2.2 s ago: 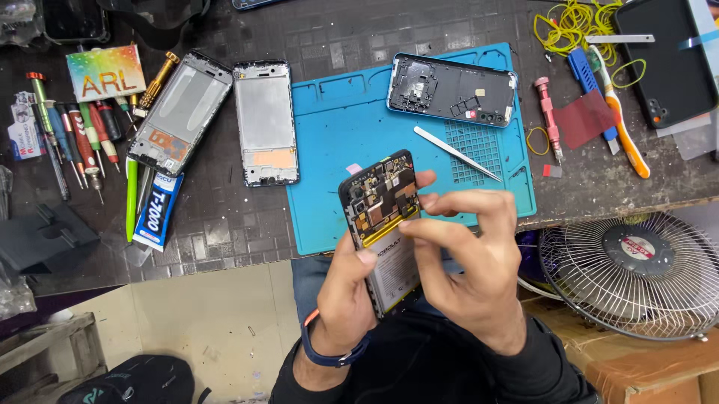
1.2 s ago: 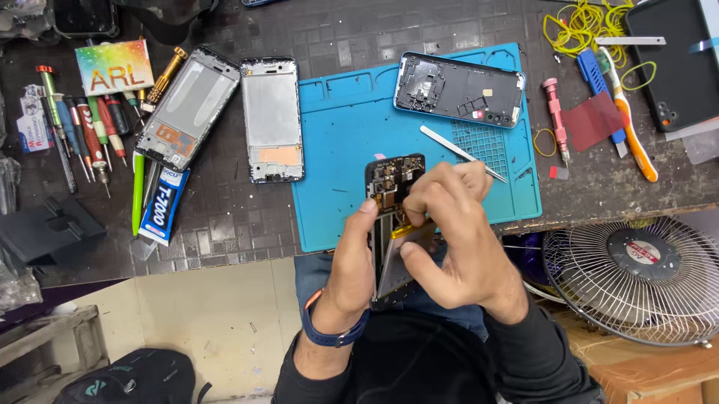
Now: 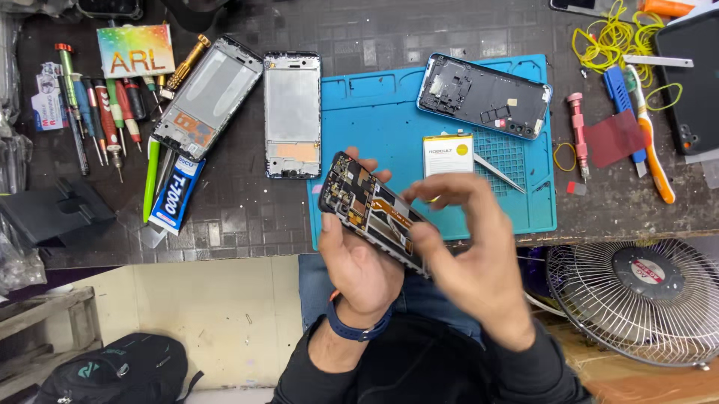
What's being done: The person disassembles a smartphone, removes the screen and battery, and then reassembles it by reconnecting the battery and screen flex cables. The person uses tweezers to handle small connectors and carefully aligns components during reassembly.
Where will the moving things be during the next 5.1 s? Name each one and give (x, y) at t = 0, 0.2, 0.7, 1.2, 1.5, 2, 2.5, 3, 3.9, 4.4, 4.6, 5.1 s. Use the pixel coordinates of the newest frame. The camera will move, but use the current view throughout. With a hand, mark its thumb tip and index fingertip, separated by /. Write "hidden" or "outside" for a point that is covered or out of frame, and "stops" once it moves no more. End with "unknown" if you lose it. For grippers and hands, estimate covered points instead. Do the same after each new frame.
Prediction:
opened smartphone with exposed circuit board: (377, 215) (385, 217) (396, 218) (394, 220) (393, 221) (394, 221) (396, 222) (401, 217) (444, 230) (426, 231) (397, 225) (351, 226)
left hand: (324, 213)/(349, 156) (340, 223)/(355, 161) (356, 221)/(366, 167) (353, 219)/(365, 168) (351, 218)/(365, 168) (353, 216)/(366, 169) (355, 215)/(368, 170) (351, 208)/(381, 159) (404, 241)/(398, 208) (395, 239)/(384, 202) (371, 235)/(360, 196) (328, 236)/(327, 213)
right hand: (419, 223)/(432, 189) (400, 235)/(417, 205) (410, 235)/(402, 218) (410, 231)/(400, 216) (409, 231)/(399, 214) (411, 232)/(400, 214) (409, 234)/(400, 216) (421, 235)/(416, 215) (484, 223)/(493, 197) (471, 221)/(476, 196) (503, 190)/(511, 175) (418, 192)/(469, 155)

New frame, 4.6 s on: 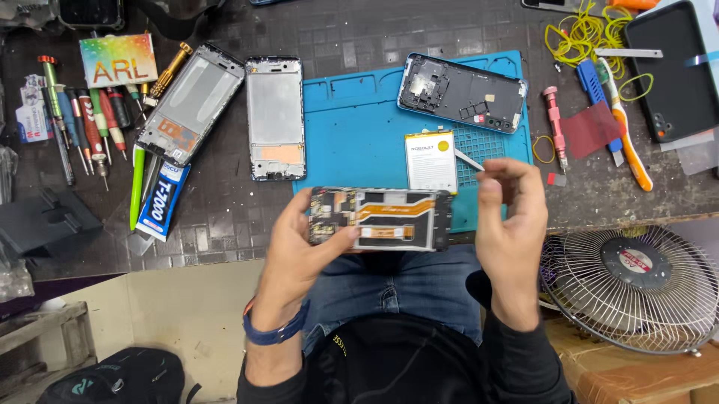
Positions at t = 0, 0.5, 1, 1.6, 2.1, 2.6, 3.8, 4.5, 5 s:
opened smartphone with exposed circuit board: (380, 219) (335, 222) (374, 209) (380, 210) stops
white and yellow phone battery: (430, 163) (420, 162) (447, 197) (399, 216) (399, 218) (412, 235) (399, 218) (395, 211) (398, 211)
left hand: (354, 230)/(342, 192) (313, 233)/(312, 211) (353, 216)/(355, 196) (361, 218)/(364, 197) (362, 217)/(365, 199) (362, 215)/(364, 196) (366, 216)/(366, 193) stops
right hand: (480, 179)/(487, 163) (400, 186)/(447, 147) (452, 209)/(469, 172) (402, 229)/(401, 182) (394, 239)/(397, 182) (395, 256)/(417, 208) (404, 214)/(401, 192) (392, 212)/(393, 180) (396, 244)/(396, 198)

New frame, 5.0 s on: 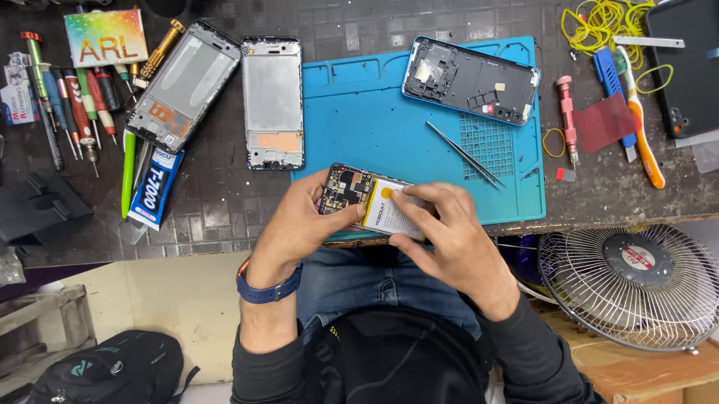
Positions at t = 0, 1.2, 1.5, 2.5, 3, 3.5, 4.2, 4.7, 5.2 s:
opened smartphone with exposed circuit board: (382, 202) (380, 203) (381, 202) (384, 206) (382, 205) (382, 205) (383, 202) (395, 201) (397, 206)
left hand: (363, 211)/(364, 184) (362, 210)/(364, 188) (364, 210)/(365, 188) (365, 212)/(366, 188) (364, 212)/(367, 188) (366, 210)/(367, 185) (366, 205)/(367, 184) (322, 175)/(337, 188) (375, 222)/(373, 201)
right hand: (395, 243)/(397, 197) (390, 239)/(382, 195) (385, 234)/(367, 188) (387, 236)/(369, 192) (386, 240)/(370, 190) (388, 239)/(371, 190) (405, 231)/(388, 192) (420, 217)/(404, 191) (427, 220)/(406, 194)

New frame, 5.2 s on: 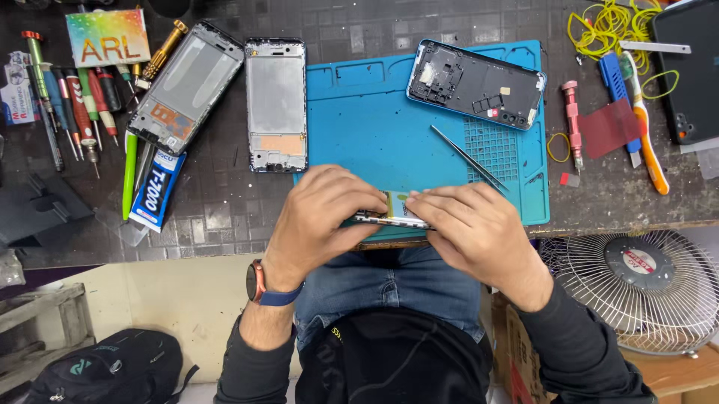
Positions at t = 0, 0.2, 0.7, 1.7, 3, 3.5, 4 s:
opened smartphone with exposed circuit board: (402, 210) (402, 210) (403, 208) (404, 211) (403, 210) (396, 209) (388, 206)
left hand: (379, 226)/(378, 206) (377, 227)/(376, 206) (369, 213)/(380, 202) (363, 213)/(380, 186) (372, 217)/(382, 201) (371, 211)/(381, 194) (371, 210)/(377, 193)
right hand: (432, 225)/(412, 199) (432, 224)/(411, 199) (434, 222)/(412, 198) (432, 230)/(412, 202) (432, 226)/(412, 200) (402, 208)/(398, 197) (393, 206)/(391, 199)

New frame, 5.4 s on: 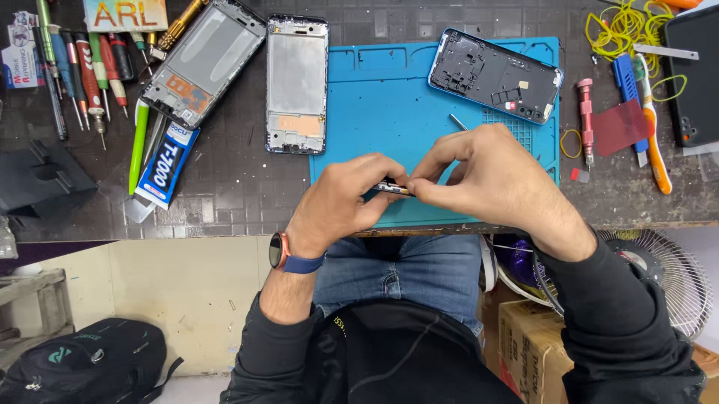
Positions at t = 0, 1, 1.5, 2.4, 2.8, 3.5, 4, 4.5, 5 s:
opened smartphone with exposed circuit board: (410, 189) (410, 188) (410, 188) (412, 189) (413, 188) (428, 191) (432, 190) (436, 192) (431, 184)
left hand: (389, 192)/(400, 175) (385, 191)/(399, 174) (388, 192)/(400, 173) (389, 191)/(401, 173) (392, 192)/(401, 175) (401, 195)/(404, 179) (403, 200)/(415, 180) (402, 201)/(411, 183) (399, 194)/(405, 176)
right hand: (417, 187)/(417, 181) (418, 188)/(419, 183) (417, 187)/(419, 179) (416, 187)/(418, 179) (417, 187)/(417, 171) (470, 204)/(465, 185) (468, 204)/(465, 181) (685, 132)/(690, 122) (621, 158)/(633, 149)

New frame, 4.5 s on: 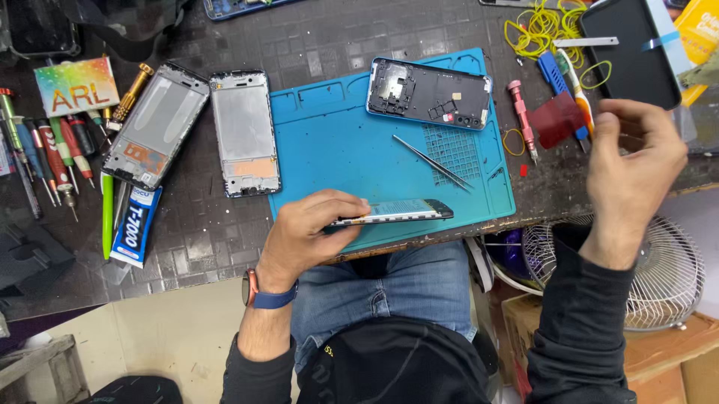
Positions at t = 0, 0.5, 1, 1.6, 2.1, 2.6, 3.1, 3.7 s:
opened smartphone with exposed circuit board: (389, 213) (382, 206) (386, 208) (394, 204) (391, 199) (387, 199) stops
metal tweezers: (433, 163) (433, 163) (433, 163) (539, 176) (452, 200) (438, 194) (436, 194) (436, 200)
left hand: (360, 227)/(362, 209) (355, 221)/(356, 203) (356, 222)/(358, 205) (355, 223)/(361, 204) (372, 214)/(376, 196) stops
right hand: (605, 119)/(607, 110) (561, 150)/(569, 140) (459, 189)/(463, 171) (518, 178)/(528, 170) (411, 200)/(424, 193) (403, 199)/(416, 189) (400, 198)/(413, 189) (396, 200)/(406, 194)

